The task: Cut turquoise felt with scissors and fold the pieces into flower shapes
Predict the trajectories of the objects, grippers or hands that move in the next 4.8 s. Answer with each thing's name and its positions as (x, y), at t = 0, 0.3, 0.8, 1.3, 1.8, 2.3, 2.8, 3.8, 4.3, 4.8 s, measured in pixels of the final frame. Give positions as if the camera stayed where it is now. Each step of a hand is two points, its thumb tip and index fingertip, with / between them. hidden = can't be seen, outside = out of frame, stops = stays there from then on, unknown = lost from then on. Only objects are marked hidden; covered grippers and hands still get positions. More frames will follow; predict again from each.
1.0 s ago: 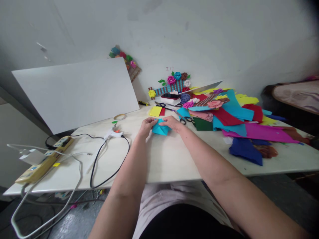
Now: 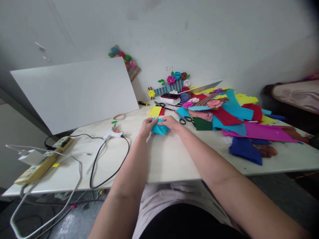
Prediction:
right hand: (157, 123)/(163, 124) (158, 121)/(164, 123) (159, 121)/(163, 124) (159, 119)/(161, 122) (161, 116)/(161, 119) (160, 119)/(160, 120) stops

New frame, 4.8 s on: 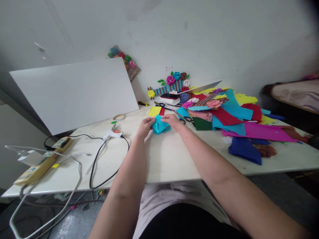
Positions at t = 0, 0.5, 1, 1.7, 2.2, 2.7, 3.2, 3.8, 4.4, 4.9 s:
turquoise felt piece: (159, 124) (159, 124) (158, 124) (159, 124) (159, 125) (159, 125) (160, 125) (159, 124) (143, 124) (143, 124)
left hand: (156, 120)/(156, 121) (155, 120)/(155, 119) (153, 119)/(155, 118) (154, 120)/(155, 119) (153, 119)/(155, 119) (157, 121)/(156, 117) (157, 122)/(156, 116) (159, 123)/(158, 117) (159, 120)/(158, 123) (162, 124)/(160, 125)
right hand: (161, 120)/(160, 119) (160, 120)/(159, 118) (160, 120)/(160, 119) (162, 119)/(158, 117) (163, 119)/(158, 118) (162, 113)/(160, 118) (161, 118)/(161, 121) (161, 116)/(163, 121) (161, 118)/(163, 121) (162, 114)/(163, 120)

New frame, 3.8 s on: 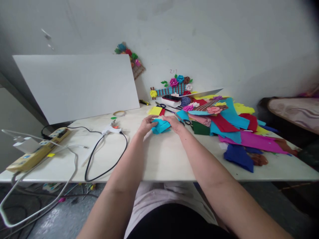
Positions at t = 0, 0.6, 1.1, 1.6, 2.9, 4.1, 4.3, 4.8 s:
turquoise felt piece: (159, 124) (143, 123) stops
turquoise felt piece: hidden (161, 124) (162, 125) (162, 126) (159, 124) (156, 119) stops
left hand: (158, 123)/(158, 117) (159, 120)/(158, 124) (161, 125)/(160, 125) (161, 126)/(160, 126) (160, 123)/(158, 124) (156, 118)/(153, 120) stops

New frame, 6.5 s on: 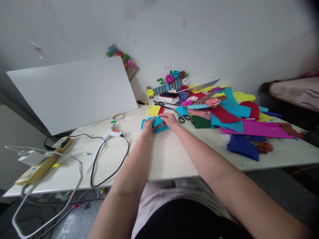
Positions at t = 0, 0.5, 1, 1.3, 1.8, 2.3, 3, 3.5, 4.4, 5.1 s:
left hand: (155, 117)/(155, 118) (157, 117)/(157, 119) (158, 117)/(157, 119) (159, 117)/(158, 119) (158, 116)/(157, 118) (157, 116)/(155, 119) (158, 118)/(155, 115) (156, 118)/(153, 112) (156, 119)/(156, 117) (156, 118)/(157, 117)
right hand: (161, 118)/(157, 116) (162, 112)/(160, 117) (160, 114)/(164, 118) (160, 115)/(163, 119) (160, 112)/(164, 118) (160, 117)/(162, 119) (160, 116)/(161, 119) (159, 117)/(158, 113) stops

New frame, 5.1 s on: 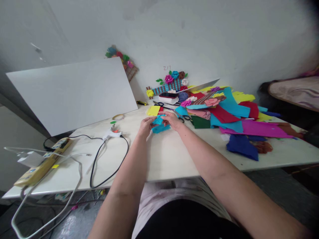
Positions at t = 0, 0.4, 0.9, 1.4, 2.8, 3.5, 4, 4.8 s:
turquoise felt piece: (142, 123) (142, 123) (142, 123) (142, 123) (142, 123) (142, 123) (142, 123) (154, 122)
right hand: (161, 117)/(158, 113) (162, 121)/(155, 115) (158, 123)/(154, 121) (155, 122)/(156, 123) (159, 118)/(161, 117) (162, 112)/(162, 113) (160, 119)/(162, 119) (159, 120)/(159, 121)

